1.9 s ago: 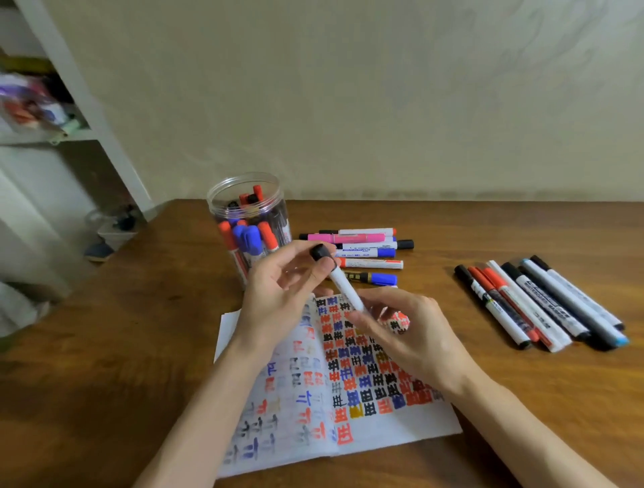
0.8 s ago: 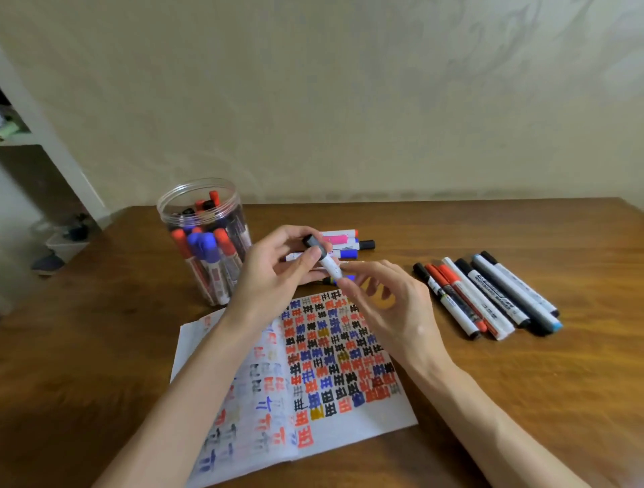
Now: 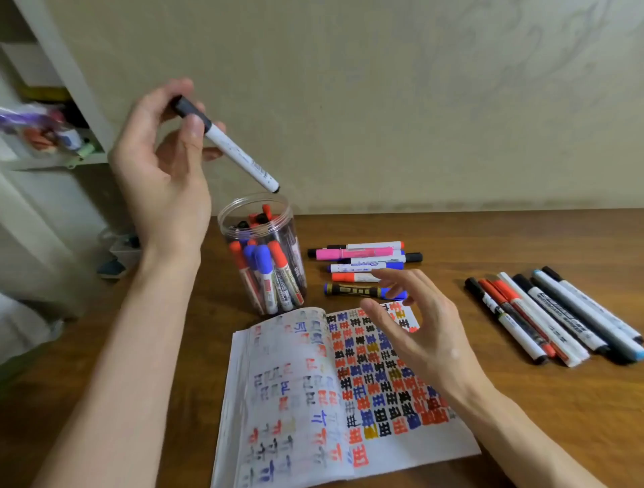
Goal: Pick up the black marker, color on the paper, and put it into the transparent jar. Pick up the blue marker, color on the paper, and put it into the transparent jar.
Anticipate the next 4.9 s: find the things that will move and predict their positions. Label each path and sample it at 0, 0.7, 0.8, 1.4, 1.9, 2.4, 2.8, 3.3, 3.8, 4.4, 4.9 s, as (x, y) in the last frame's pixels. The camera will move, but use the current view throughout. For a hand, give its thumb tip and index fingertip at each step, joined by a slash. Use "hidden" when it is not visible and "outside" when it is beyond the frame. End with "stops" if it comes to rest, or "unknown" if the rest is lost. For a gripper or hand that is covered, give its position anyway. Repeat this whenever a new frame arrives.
white marker with black cap: (226, 145) (231, 183) (231, 187) (231, 196) (222, 193) (236, 212) (244, 218) (241, 226) (240, 222) hidden hidden
black and gold blue-ink marker: (364, 291) (364, 291) (364, 291) (364, 291) (364, 291) (364, 291) (364, 291) (364, 291) (364, 291) (364, 291) (380, 295)
left hand: (192, 116)/(189, 89) (210, 147)/(220, 126) (209, 148)/(218, 127) (213, 160)/(223, 141) (204, 163)/(218, 142) (227, 183)/(227, 163) (245, 194)/(245, 169) (224, 205)/(234, 201) (270, 253)/(241, 219) (324, 271)/(318, 253) (390, 294)/(393, 272)
right hand: (368, 303)/(372, 273) (373, 304)/(373, 281) (373, 306)/(372, 281) (372, 307)/(372, 283) (373, 304)/(373, 283) (375, 306)/(373, 285) (375, 303)/(373, 285) (379, 306)/(376, 285) (376, 308)/(372, 288) (389, 306)/(389, 286) (408, 301)/(408, 280)

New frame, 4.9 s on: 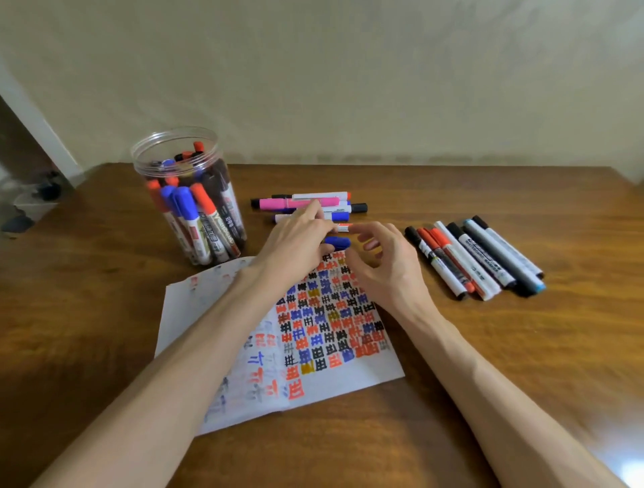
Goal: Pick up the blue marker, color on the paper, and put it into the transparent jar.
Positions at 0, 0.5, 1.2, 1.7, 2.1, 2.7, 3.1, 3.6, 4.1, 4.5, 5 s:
black and gold blue-ink marker: (324, 244) (324, 199) (411, 222) (353, 321) (353, 334) (354, 334) (350, 337) (353, 336) (348, 339) (351, 339) (355, 336)
blue marker cap: (337, 244) (294, 190) (261, 251) (267, 266) (268, 268) (265, 267) (264, 266) (261, 261) (266, 260) (266, 261) (272, 265)
left hand: (333, 242)/(337, 221) (313, 192)/(297, 187) (263, 251)/(275, 263) (287, 264)/(296, 259) (288, 268)/(295, 258) (285, 266)/(294, 256) (284, 265)/(291, 255) (280, 261)/(289, 247) (279, 261)/(287, 241) (279, 262)/(288, 241) (283, 270)/(288, 234)
right hand: (349, 247)/(350, 227) (341, 230)/(340, 244) (407, 208)/(404, 224) (321, 331)/(327, 337) (320, 346)/(321, 355) (320, 346)/(328, 362) (316, 353)/(326, 361) (317, 353)/(327, 360) (314, 352)/(326, 366) (317, 351)/(324, 363) (322, 346)/(327, 359)

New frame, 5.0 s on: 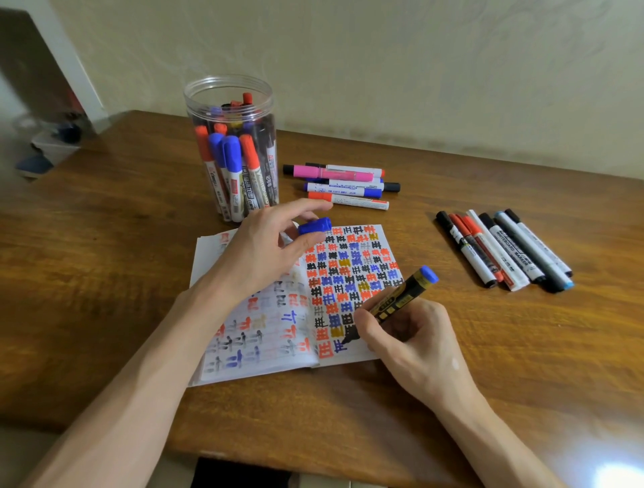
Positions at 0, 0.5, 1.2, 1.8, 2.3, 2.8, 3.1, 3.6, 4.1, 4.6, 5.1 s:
black and gold blue-ink marker: (390, 306) (397, 301) (409, 190) (374, 211) (353, 224) (355, 224) (323, 185) (201, 18) (206, 39) (197, 46) (201, 47)
blue marker cap: (315, 226) (319, 226) (323, 224) (324, 225) (312, 219) (314, 218) (293, 155) outside outside outside outside
left hand: (322, 234)/(331, 199) (325, 236)/(330, 216) (326, 236)/(333, 219) (330, 235)/(335, 218) (320, 221)/(322, 216) (321, 222)/(324, 215) (301, 160)/(306, 155) outside outside (184, 2)/outside outside
right hand: (357, 311)/(359, 324) (363, 309)/(365, 321) (383, 189)/(379, 204) (352, 209)/(350, 216) (369, 224)/(365, 227) (369, 227)/(362, 219) (339, 224)/(334, 201) (336, 178)/(333, 158) (348, 191)/(344, 180) (351, 196)/(347, 183) (352, 197)/(347, 186)

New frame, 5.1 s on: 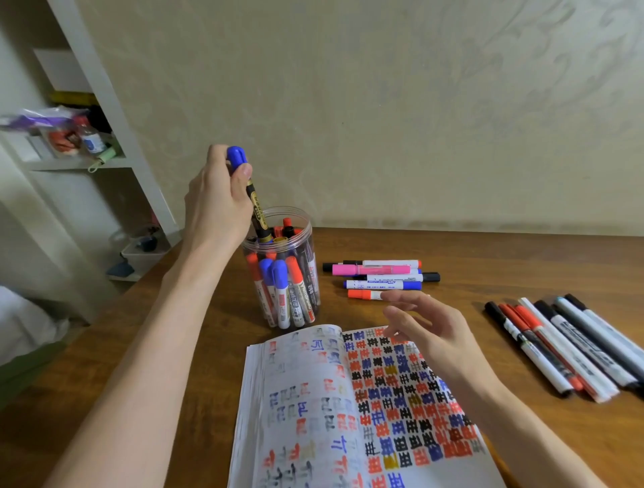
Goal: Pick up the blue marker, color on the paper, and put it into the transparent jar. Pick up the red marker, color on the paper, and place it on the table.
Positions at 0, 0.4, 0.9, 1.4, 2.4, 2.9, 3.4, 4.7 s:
black and gold blue-ink marker: (252, 197) (244, 196) (256, 199) (333, 230) (395, 186) (349, 206) (338, 240) (381, 210)
blue marker cap: (238, 159) (231, 161) (249, 167) (366, 229) (435, 149) (379, 193) (359, 215) (377, 201)
transparent jar of markers: (282, 268) (282, 268) (282, 268) (282, 268) (310, 263) (299, 261) (312, 269) (306, 270)
left hand: (241, 164)/(235, 162) (232, 168)/(236, 168) (256, 182)/(263, 188) (344, 233)/(336, 215) (325, 300)/(277, 231) (321, 298)/(269, 235) (325, 304)/(281, 242) (327, 304)/(278, 241)
right hand: (390, 308)/(384, 295) (384, 312)/(379, 300) (378, 311)/(376, 288) (361, 239)/(360, 217) (423, 154)/(415, 164) (368, 211)/(367, 193) (348, 219)/(353, 216) (357, 212)/(354, 216)

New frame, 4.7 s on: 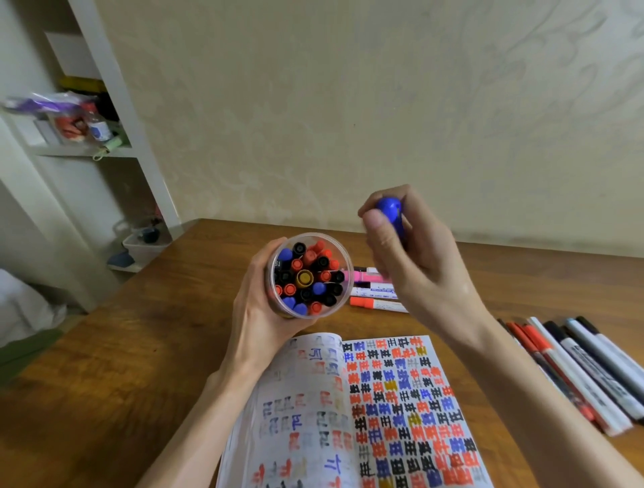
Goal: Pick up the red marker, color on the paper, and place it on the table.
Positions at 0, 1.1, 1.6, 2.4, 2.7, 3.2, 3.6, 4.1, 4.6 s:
black and gold blue-ink marker: (392, 220) (359, 310) (361, 299) (358, 225) (327, 233) (325, 249) (293, 248) hidden hidden
blue marker cap: (389, 210) (349, 302) (350, 293) (394, 201) (354, 226) (343, 246) (292, 245) hidden hidden
transparent jar of markers: (309, 277) (306, 270) (305, 272) (305, 276) (303, 273) (312, 282) (303, 276) (278, 261) (294, 264)
white and red marker: (386, 305) (386, 305) (386, 305) (386, 305) (386, 305) (386, 305) (386, 305) (386, 305) (399, 316)
left hand: (328, 312)/(281, 244) (324, 310)/(281, 231) (327, 313)/(284, 233) (326, 321)/(280, 238) (323, 320)/(276, 238) (333, 325)/(290, 244) (330, 314)/(282, 240) (301, 266)/(249, 224) (307, 280)/(255, 234)
right hand: (367, 221)/(364, 224) (315, 352)/(301, 258) (308, 311)/(312, 233) (384, 207)/(370, 201) (349, 232)/(346, 217) (346, 248)/(359, 238) (334, 265)/(316, 248) (373, 280)/(370, 260) (416, 313)/(417, 303)

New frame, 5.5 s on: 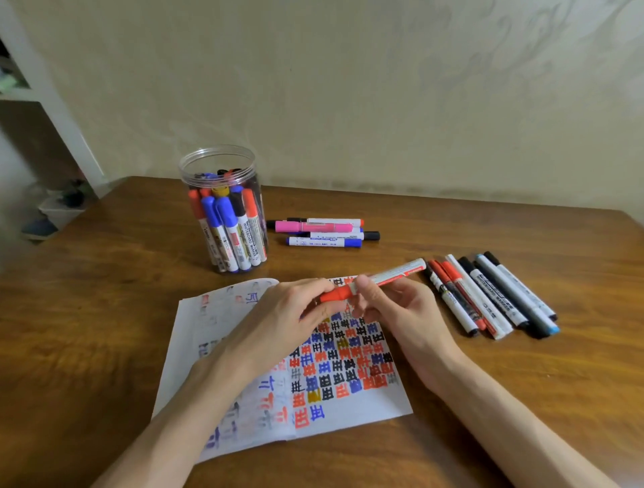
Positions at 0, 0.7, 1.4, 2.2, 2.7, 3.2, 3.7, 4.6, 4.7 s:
white and red marker: (373, 281) (372, 293) (376, 336) (366, 380) (363, 382) (363, 384) (367, 380) stops
red marker cap: (335, 295) (330, 306) (306, 295) (303, 307) stops
left hand: (344, 306)/(344, 299) (326, 302)/(317, 330) (311, 294)/(317, 307) (314, 308)/(317, 293) stops
right hand: (359, 278)/(354, 300) (355, 292)/(346, 298) (351, 334)/(352, 349) (338, 376)/(337, 380) (335, 381)/(335, 382) (336, 386)/(336, 382) (341, 375)/(340, 378) (340, 377)/(343, 387) (346, 370)/(349, 387)

